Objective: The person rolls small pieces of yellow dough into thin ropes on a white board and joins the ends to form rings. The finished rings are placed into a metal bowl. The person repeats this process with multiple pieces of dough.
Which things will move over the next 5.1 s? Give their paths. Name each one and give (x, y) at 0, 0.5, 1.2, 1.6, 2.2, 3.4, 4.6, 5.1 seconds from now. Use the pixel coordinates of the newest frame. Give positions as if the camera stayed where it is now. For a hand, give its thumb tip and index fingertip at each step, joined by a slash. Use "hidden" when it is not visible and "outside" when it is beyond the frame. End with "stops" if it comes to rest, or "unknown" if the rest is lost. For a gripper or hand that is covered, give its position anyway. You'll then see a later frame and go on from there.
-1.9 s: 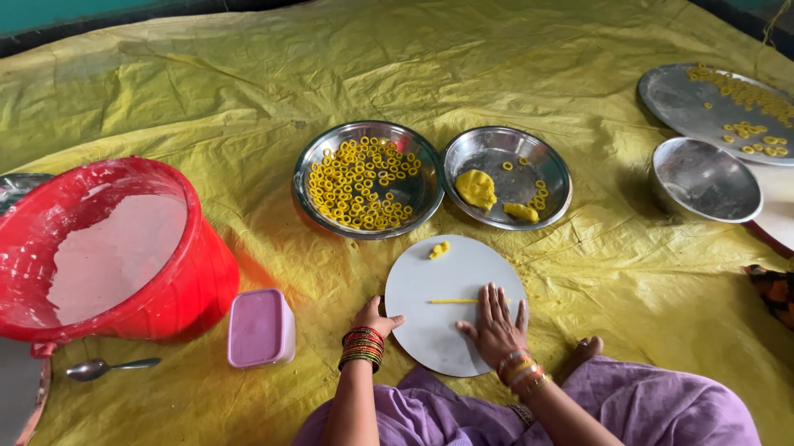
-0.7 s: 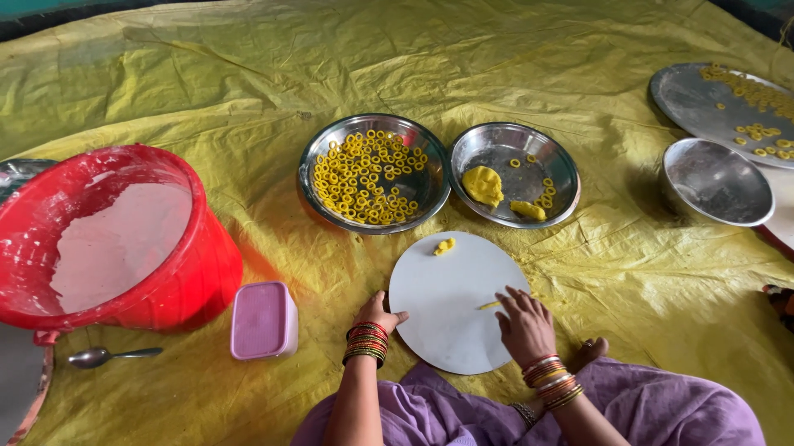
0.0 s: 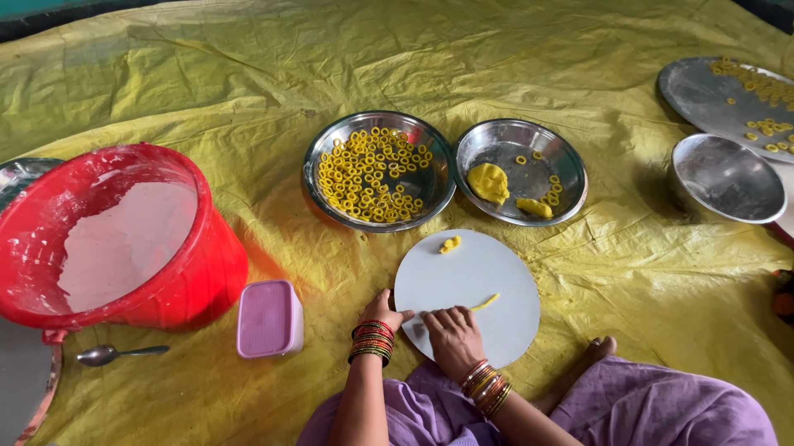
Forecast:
thin yellow dough rope: (469, 311) (466, 313) (464, 314) (453, 297) (456, 312) (455, 305) (466, 317) (465, 311)
right hand: (437, 330)/(427, 313) (499, 308)/(488, 290) (448, 372)/(466, 318) (427, 334)/(449, 283) (414, 378)/(418, 319) (426, 358)/(437, 307) (473, 352)/(482, 308) (455, 350)/(463, 307)

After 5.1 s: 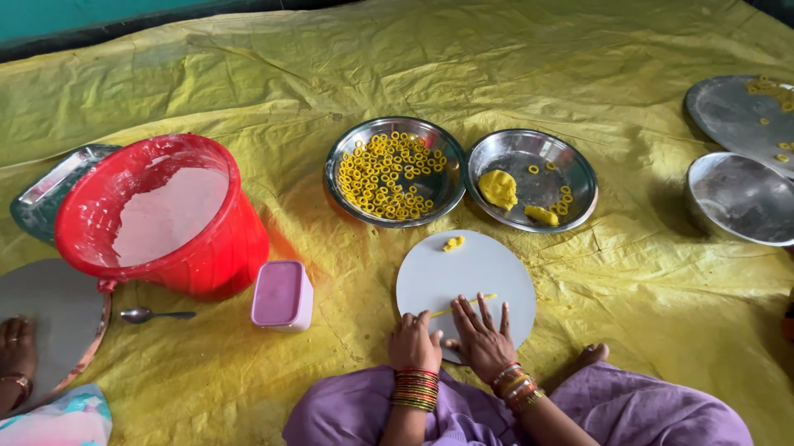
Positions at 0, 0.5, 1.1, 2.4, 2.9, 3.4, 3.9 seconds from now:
left hand: (437, 329)/(425, 309) (424, 318)/(426, 316) (456, 311)/(456, 304) (456, 310)/(454, 295) (452, 312)/(457, 297) (450, 312)/(453, 292) (446, 307)/(434, 289)
right hand: (445, 343)/(458, 303) (473, 319)/(475, 300) (463, 340)/(461, 305) (460, 326)/(459, 316) (461, 322)/(461, 311) (461, 322)/(460, 313) (462, 328)/(455, 315)

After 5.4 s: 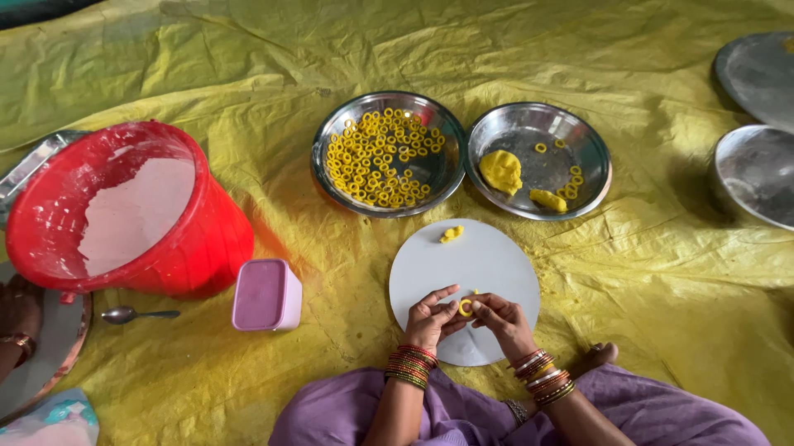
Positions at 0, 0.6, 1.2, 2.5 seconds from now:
thin yellow dough rope: (475, 295) (478, 313) (469, 310) (470, 303)
small yellow dough ring: (465, 307) (569, 183) stops
left hand: (456, 302)/(458, 289) (468, 333)/(461, 314) (466, 309)/(465, 304) (461, 306)/(471, 280)
right hand: (478, 305)/(466, 301) (554, 214)/(548, 205) (475, 326)/(470, 301) (480, 306)/(469, 308)

